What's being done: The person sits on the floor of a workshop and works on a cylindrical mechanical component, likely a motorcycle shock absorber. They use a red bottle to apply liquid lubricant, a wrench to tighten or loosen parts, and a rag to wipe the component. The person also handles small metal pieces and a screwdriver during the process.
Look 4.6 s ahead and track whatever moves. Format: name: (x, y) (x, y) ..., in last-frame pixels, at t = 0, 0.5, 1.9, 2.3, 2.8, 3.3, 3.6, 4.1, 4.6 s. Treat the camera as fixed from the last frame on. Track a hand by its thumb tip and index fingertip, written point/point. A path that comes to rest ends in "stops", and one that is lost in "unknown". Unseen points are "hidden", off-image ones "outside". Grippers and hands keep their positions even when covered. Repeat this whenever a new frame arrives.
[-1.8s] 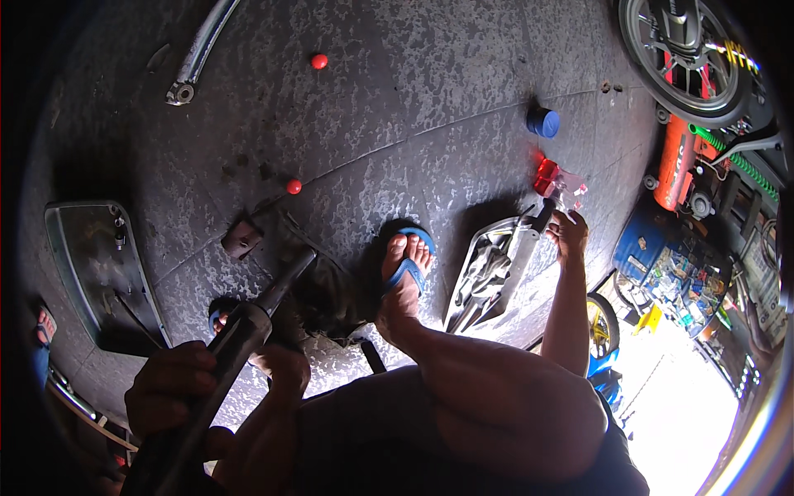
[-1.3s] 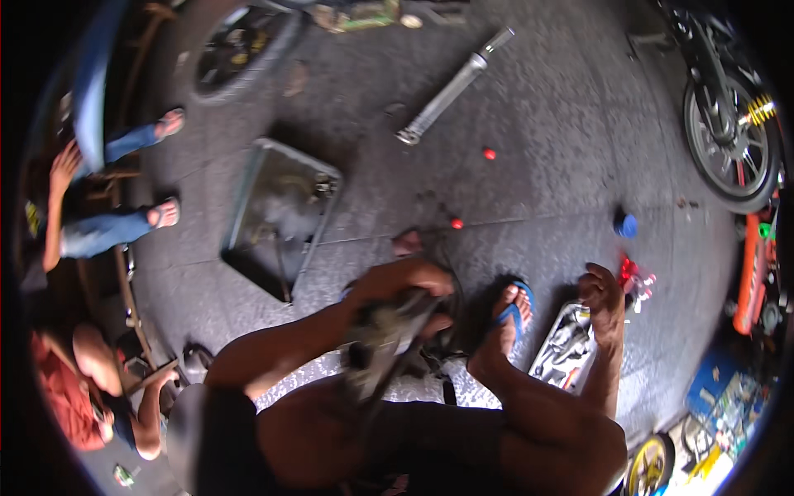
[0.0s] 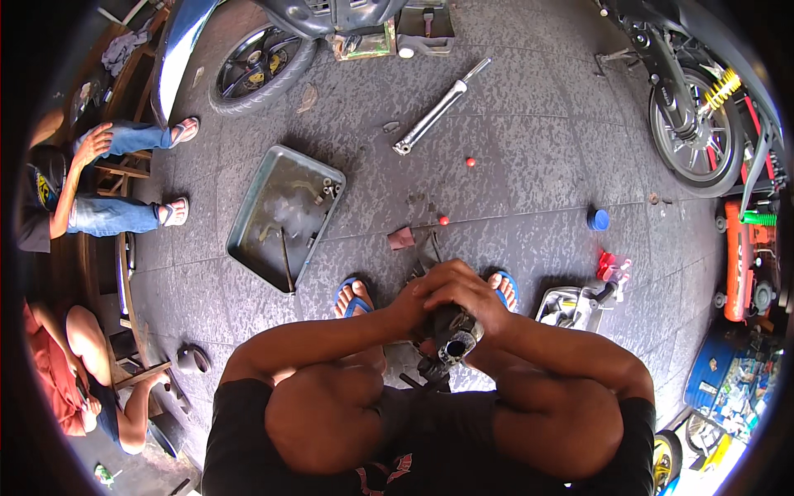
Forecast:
dark motorcycle fork leg: (452, 335) (452, 326) (389, 257) (405, 257) (433, 255) (471, 295) (460, 317) (494, 303) (447, 281)
grey rag: (564, 310) (564, 310) (564, 310) (556, 332) (488, 265) (474, 246) (526, 241) (481, 280) (443, 249)
left hand: (453, 323)/(462, 290) (453, 316)/(462, 283) (413, 270)/(413, 244) (434, 270)/(437, 247) (452, 267)/(460, 242) (463, 294)/(470, 263) (464, 304)/(465, 281) (484, 293)/(492, 261) (395, 275)/(395, 271)
right hand: (429, 347)/(428, 303) (431, 338)/(430, 296) (543, 352)/(571, 341) (556, 334)/(561, 326) (451, 281)/(475, 209) (464, 220)/(451, 233) (510, 219)/(504, 213) (498, 266)/(497, 238) (500, 243)/(495, 223)

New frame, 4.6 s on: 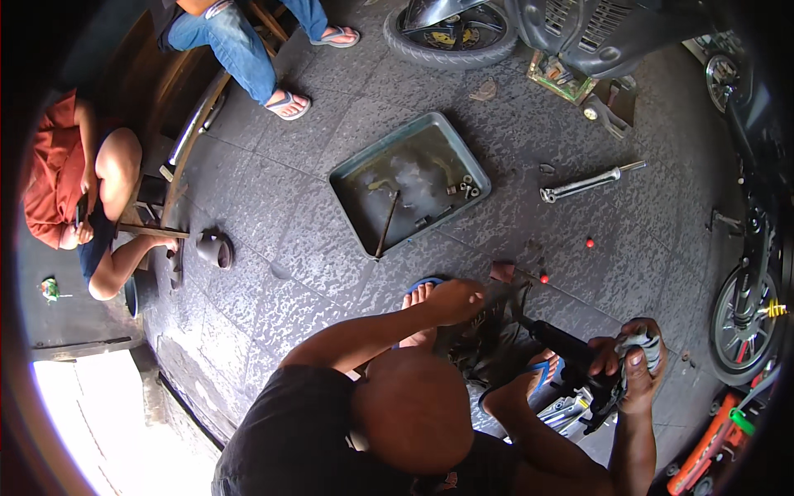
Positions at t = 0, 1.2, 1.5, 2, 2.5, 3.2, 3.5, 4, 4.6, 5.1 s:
dark motorcycle fork leg: (573, 353) (584, 345) (564, 356) (578, 352) (579, 331) (571, 332) (574, 332) (577, 336) (592, 352) (600, 361)
grey rag: (640, 350) (630, 286) (623, 290) (632, 297) (568, 446) (543, 453) (536, 454) stops
small metal bolt: (478, 296) (537, 242) (589, 340) hidden hidden hidden hidden hidden hidden hidden
left hand: (479, 301)/(480, 297) (531, 236)/(531, 224) (577, 343)/(598, 334) (560, 391)/(598, 339) (578, 308)/(579, 287) (588, 299)/(591, 286) (590, 301)/(593, 289) (589, 309)/(589, 293) (595, 342)/(587, 315) (601, 357)/(596, 334)
right hand: (639, 353)/(625, 329) (628, 285)/(604, 266) (610, 280)/(598, 270) (621, 287)/(618, 274) (566, 439)/(567, 441) (538, 446)/(540, 450) (531, 447)/(533, 452) (544, 446)/(546, 452) (587, 390)/(585, 387) (589, 387)/(588, 379)

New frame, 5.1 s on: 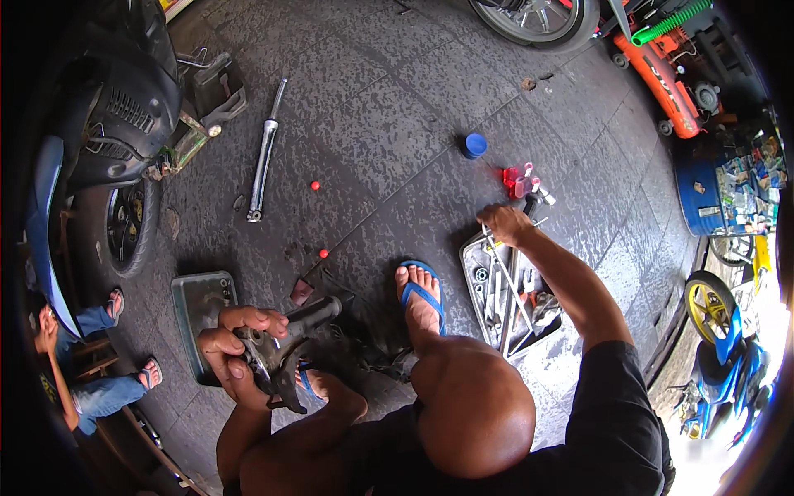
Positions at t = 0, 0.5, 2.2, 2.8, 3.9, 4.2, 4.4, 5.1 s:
dark motorcycle fork leg: (285, 335) (280, 348) (325, 393) (338, 386) hidden hidden hidden (326, 324)
L-shaped hex key: (486, 228) (416, 211) (308, 427) (283, 390) (287, 383) (286, 382) (272, 398) (303, 375)
left hand: (236, 367)/(238, 344) (305, 370)/(284, 318) (349, 363)/(347, 334) (347, 361)/(355, 340) (351, 348)/(351, 333) (336, 339)/(342, 320) (337, 338)/(346, 320) (341, 323)/(351, 297)
right hand: (491, 225)/(482, 223) (446, 204)/(434, 190) (321, 423)/(262, 408) (278, 381)/(265, 356) (264, 362)/(290, 362) (318, 395)/(275, 360) (295, 428)/(268, 391) (284, 416)/(262, 352)

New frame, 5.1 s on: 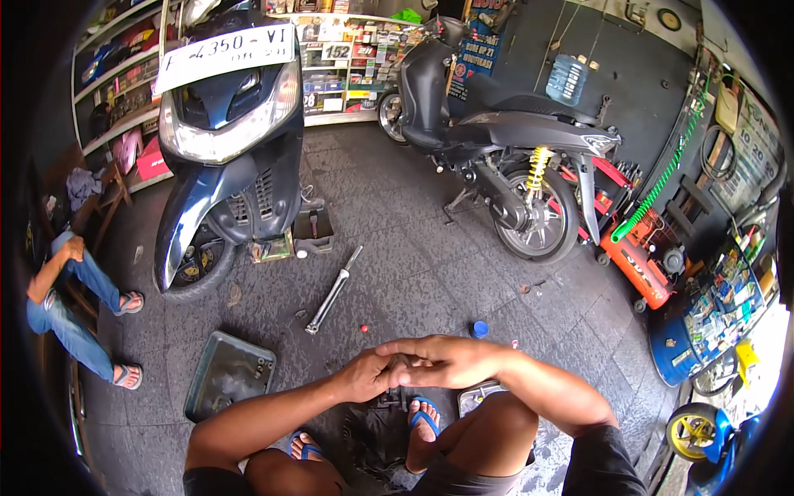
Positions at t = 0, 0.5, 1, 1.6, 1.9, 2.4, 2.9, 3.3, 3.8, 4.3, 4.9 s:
dark motorcycle fork leg: (395, 376) (407, 384) hidden hidden hidden hidden hidden hidden (409, 397) (384, 399) (358, 400)
L-shaped hex key: (409, 362) (422, 338) (399, 350) (400, 372) (396, 367) (390, 359) (399, 367) (395, 366) stops
left hand: (407, 373)/(413, 365) (432, 349)/(427, 355) (413, 353)/(407, 354) (406, 366)/(403, 366) (413, 369)/(410, 369) (406, 366)/(399, 369) (409, 373)/(403, 374) (402, 367)/(395, 368) (405, 372)/(396, 374) (413, 367)/(410, 366) (415, 367)/(411, 358)
right hand: (395, 377)/(379, 357) (417, 312)/(418, 334) (410, 349)/(404, 334) (400, 397)/(370, 366) (386, 363)/(400, 370) (402, 366)/(394, 347) (383, 351)/(385, 357) (390, 379)/(380, 353) (391, 342)/(387, 347) (391, 370)/(392, 356) (400, 377)/(390, 364)

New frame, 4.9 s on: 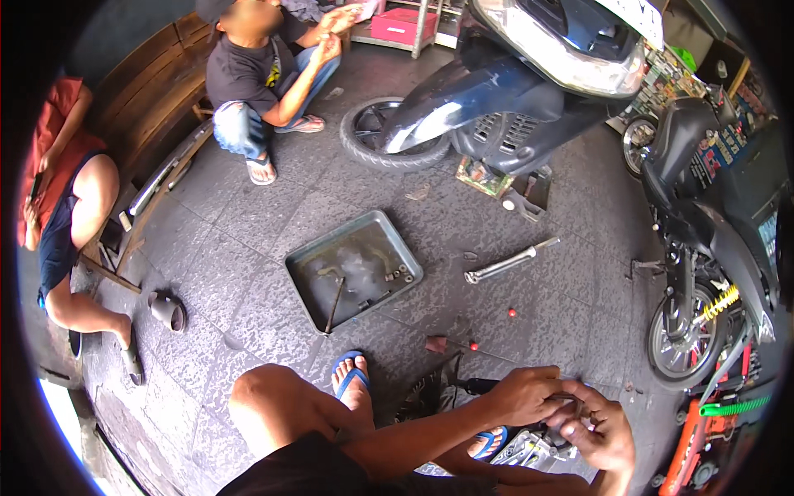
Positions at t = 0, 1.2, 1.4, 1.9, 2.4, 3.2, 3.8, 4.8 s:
dark motorcycle fork leg: (486, 388) hidden hidden hidden hidden hidden hidden (503, 376)
L-shaped hex key: (564, 399) (509, 387) (516, 391) (534, 401) (535, 410) (542, 415) (548, 390) (578, 366)
left hand: (558, 401)/(562, 392) (543, 411)/(531, 400) (544, 411)/(534, 409) (545, 406)/(550, 398) (545, 410)/(543, 403) (552, 407)/(548, 400) (537, 397)/(533, 390) (571, 369)/(563, 360)
right hand: (563, 414)/(563, 396) (539, 412)/(547, 396) (564, 393)/(557, 388) (564, 407)/(571, 388) (541, 418)/(543, 400) (550, 424)/(545, 397) (564, 396)/(564, 378) (594, 368)/(598, 376)

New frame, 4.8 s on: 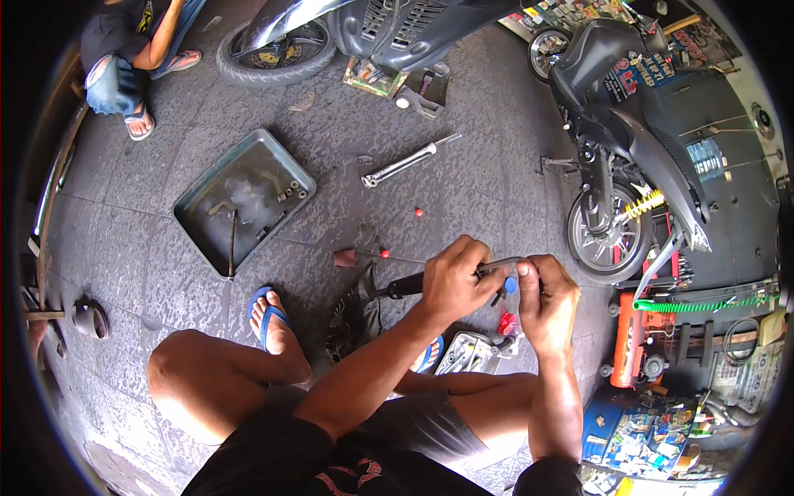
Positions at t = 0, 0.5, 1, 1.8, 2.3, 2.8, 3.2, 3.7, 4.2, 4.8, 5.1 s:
dark motorcycle fork leg: (419, 284) (455, 296) (465, 286) (472, 291) (467, 284) (469, 288) (439, 283) (407, 276) (434, 295) (424, 289) (426, 300)
L-shaped hex key: (502, 263) (514, 292) (511, 292) (524, 294) (533, 278) (524, 293) (509, 290) (488, 312) stops
dark metal rod tool: (232, 242) (232, 242) (236, 232) (241, 222) (474, 299) (489, 321) (466, 326) (406, 300) (451, 323) (437, 315) (435, 322)
long chrome T-handle wrench: hidden hidden hidden hidden hidden hidden hidden (443, 364) (509, 373) (559, 391) (539, 419)
left hand: (494, 266)/(484, 258) (464, 312)/(458, 285) (475, 296)/(470, 264) (238, 234)/(231, 236) (408, 295)/(408, 285) (415, 313)/(397, 311) (402, 329)/(392, 335) (367, 317)/(362, 318) (389, 318)/(375, 315) (374, 304)/(357, 299) (369, 305)/(353, 297)
right hand: (522, 264)/(529, 273) (506, 294)/(510, 281) (497, 293)/(500, 283) (509, 297)/(505, 288) (526, 277)/(515, 270) (504, 295)/(493, 287) (488, 304)/(488, 269) (439, 392)/(444, 389) (471, 408)/(468, 408) (550, 416)/(538, 402) (560, 472)/(552, 444)

